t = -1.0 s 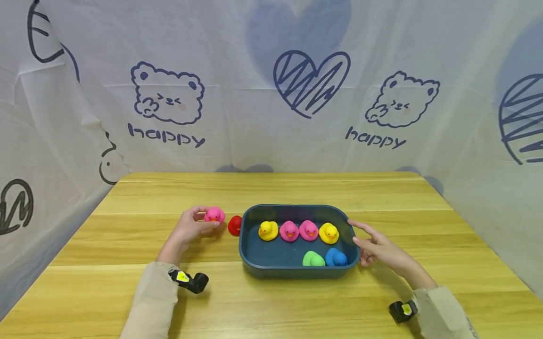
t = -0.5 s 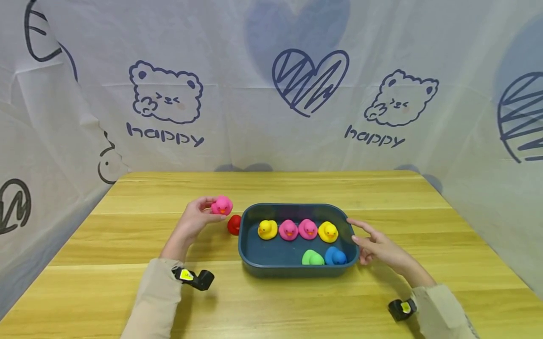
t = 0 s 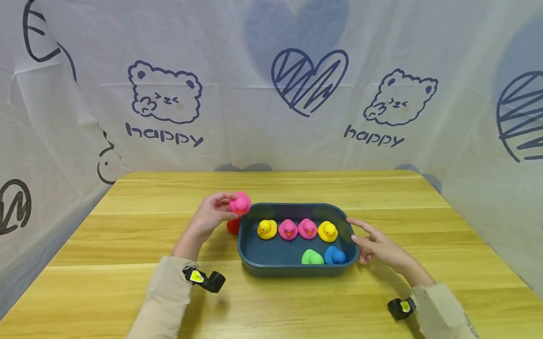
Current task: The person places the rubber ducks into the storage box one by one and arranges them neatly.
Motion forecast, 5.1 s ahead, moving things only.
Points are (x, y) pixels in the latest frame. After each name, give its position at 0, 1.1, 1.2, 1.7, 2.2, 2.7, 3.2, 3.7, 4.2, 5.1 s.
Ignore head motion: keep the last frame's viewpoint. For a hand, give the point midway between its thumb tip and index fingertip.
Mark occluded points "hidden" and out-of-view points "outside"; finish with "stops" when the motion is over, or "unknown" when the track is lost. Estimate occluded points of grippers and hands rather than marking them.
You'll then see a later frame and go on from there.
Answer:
pink rubber duck: (240, 203) (275, 221) (277, 224) (286, 238) (289, 248) (291, 254) stops
left hand: (238, 205) (272, 220) (274, 222) (281, 233) (285, 242) (285, 249) (283, 251) (284, 243) (278, 225) (234, 206)

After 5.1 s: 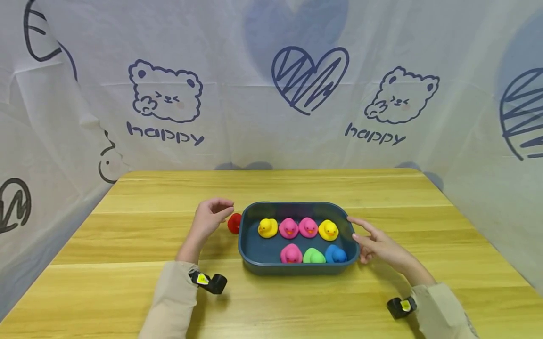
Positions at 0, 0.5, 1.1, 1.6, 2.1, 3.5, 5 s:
red rubber duck: (234, 223) (234, 223) (235, 223) (235, 223) (229, 215) (244, 200) (271, 246)
left hand: (234, 205) (235, 213) (237, 215) (240, 217) (234, 212) (241, 196) (269, 235)

